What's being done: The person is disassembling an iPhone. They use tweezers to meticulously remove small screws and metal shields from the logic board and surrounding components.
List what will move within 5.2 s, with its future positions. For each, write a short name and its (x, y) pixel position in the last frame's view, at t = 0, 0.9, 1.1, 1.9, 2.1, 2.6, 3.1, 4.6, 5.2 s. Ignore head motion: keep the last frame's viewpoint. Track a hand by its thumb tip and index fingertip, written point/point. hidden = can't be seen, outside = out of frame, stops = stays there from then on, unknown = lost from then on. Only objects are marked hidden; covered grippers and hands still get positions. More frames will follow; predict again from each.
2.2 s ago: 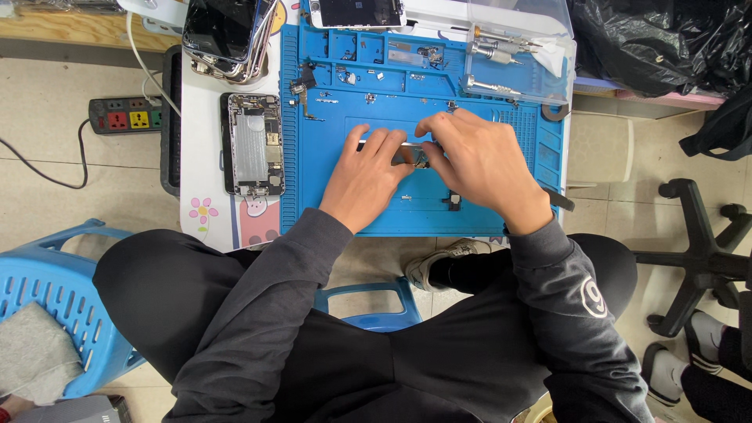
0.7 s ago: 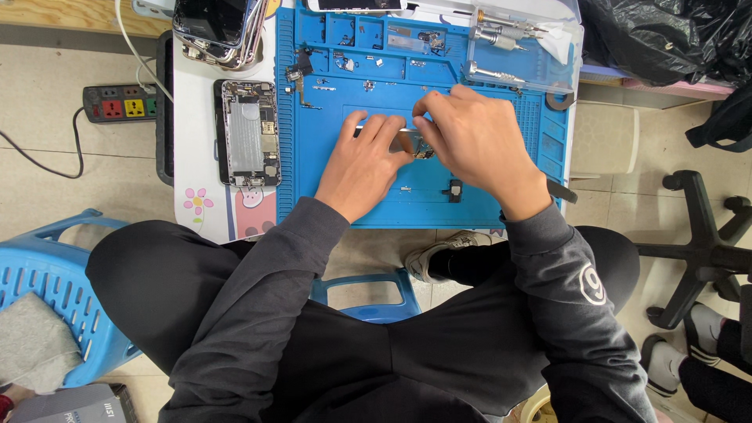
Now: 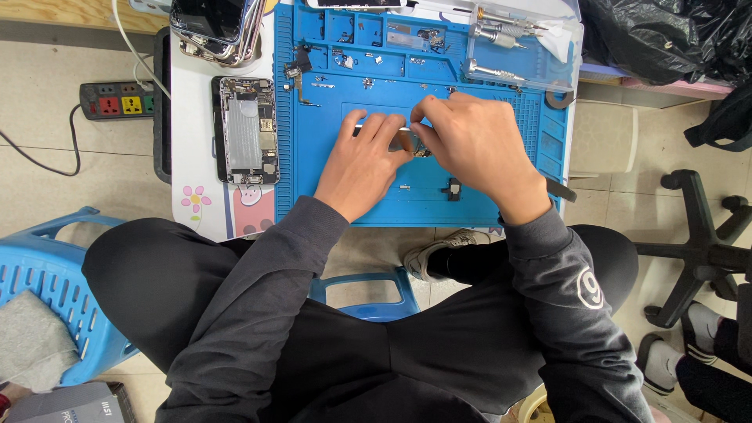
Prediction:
right hand: (423, 122)/(424, 119) (425, 116)/(427, 114) (421, 117)/(419, 111) (424, 118)/(425, 116) (425, 120)/(426, 117) (424, 115)/(424, 112) (426, 121)/(425, 116) (431, 129)/(430, 120) (427, 139)/(421, 126)

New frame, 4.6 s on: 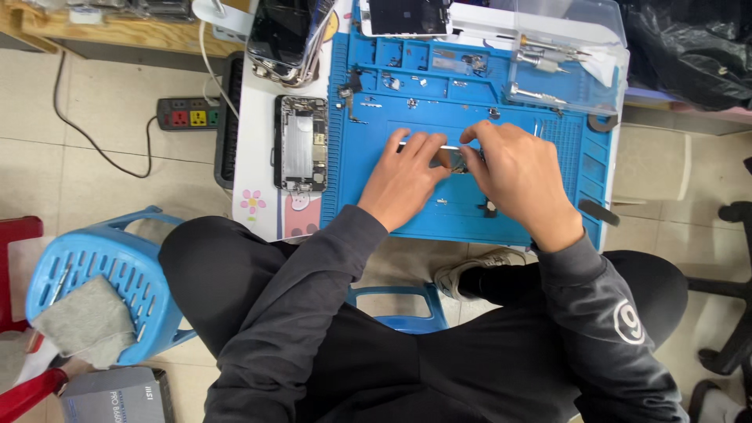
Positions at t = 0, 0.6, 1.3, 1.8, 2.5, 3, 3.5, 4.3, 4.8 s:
right hand: (471, 148)/(470, 140) (466, 158)/(462, 145) (465, 152)/(464, 143) (464, 148)/(462, 141) (467, 137)/(466, 133) (463, 135)/(470, 136) (468, 133)/(469, 129) (469, 133)/(468, 130) (460, 138)/(461, 137)

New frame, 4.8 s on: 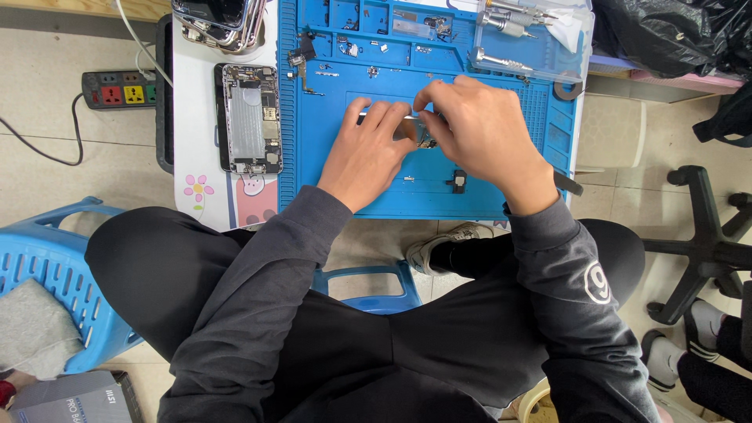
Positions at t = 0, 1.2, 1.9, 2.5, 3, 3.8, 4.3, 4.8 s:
right hand: (426, 109)/(427, 107) (431, 106)/(430, 101) (425, 109)/(426, 101) (432, 110)/(430, 109) (432, 111)/(430, 103) (431, 114)/(429, 104) (431, 111)/(431, 104) (492, 127)/(503, 109)

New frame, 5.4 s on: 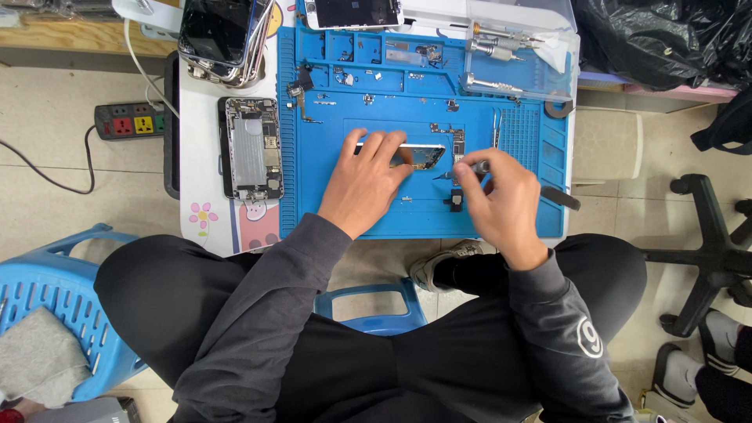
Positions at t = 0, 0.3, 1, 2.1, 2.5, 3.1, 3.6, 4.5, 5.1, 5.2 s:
light blue precision screwdriver: (468, 172) (460, 168) (450, 143) (440, 153) (424, 147) hidden hidden hidden hidden hidden
right hand: (462, 166)/(460, 169) (446, 166)/(455, 167) (439, 143)/(445, 144) (425, 150)/(436, 149) (424, 133)/(428, 135) (423, 137)/(422, 133) (425, 141)/(419, 133) (425, 141)/(423, 133) (431, 142)/(431, 139) (418, 146)/(421, 137)

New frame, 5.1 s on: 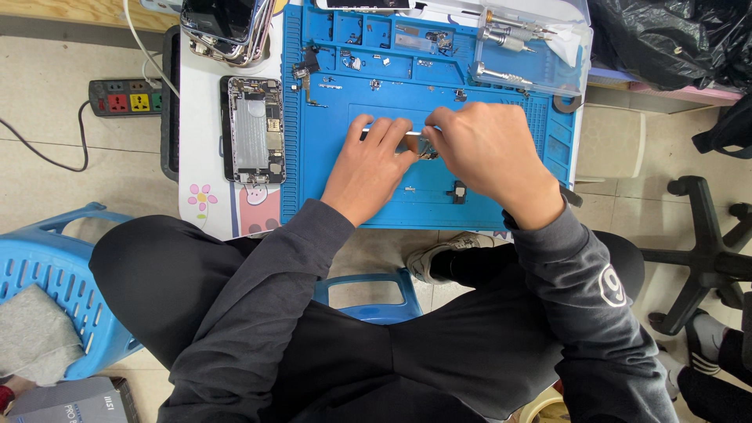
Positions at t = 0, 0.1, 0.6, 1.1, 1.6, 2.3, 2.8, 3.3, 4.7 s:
light blue precision screwdriver: hidden hidden hidden hidden hidden hidden hidden (499, 149) (598, 130)
right hand: (440, 131)/(441, 128) (428, 135)/(430, 125) (430, 132)/(433, 125) (435, 131)/(434, 122) (438, 128)/(437, 124) (440, 131)/(441, 131) (437, 125)/(439, 125) (485, 134)/(483, 118) (605, 116)/(598, 117)

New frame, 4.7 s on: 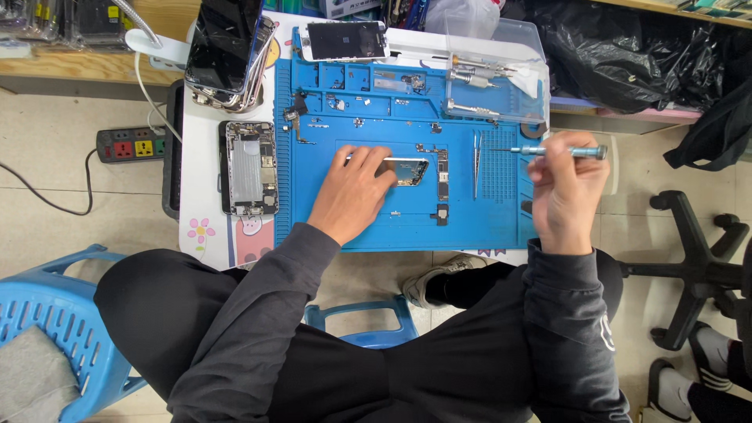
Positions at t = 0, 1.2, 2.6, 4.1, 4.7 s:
light blue precision screwdriver: (552, 150) (555, 145) (558, 137) (504, 148) (452, 175)
left hand: (382, 189)/(387, 185) (399, 188)/(400, 172) (421, 97)/(420, 103) (365, 152)/(376, 162) (386, 172)/(399, 185)
right hand: (556, 138)/(551, 140) (576, 126)/(556, 139) (577, 119)/(556, 132) (533, 134)/(490, 140) (437, 169)/(434, 172)

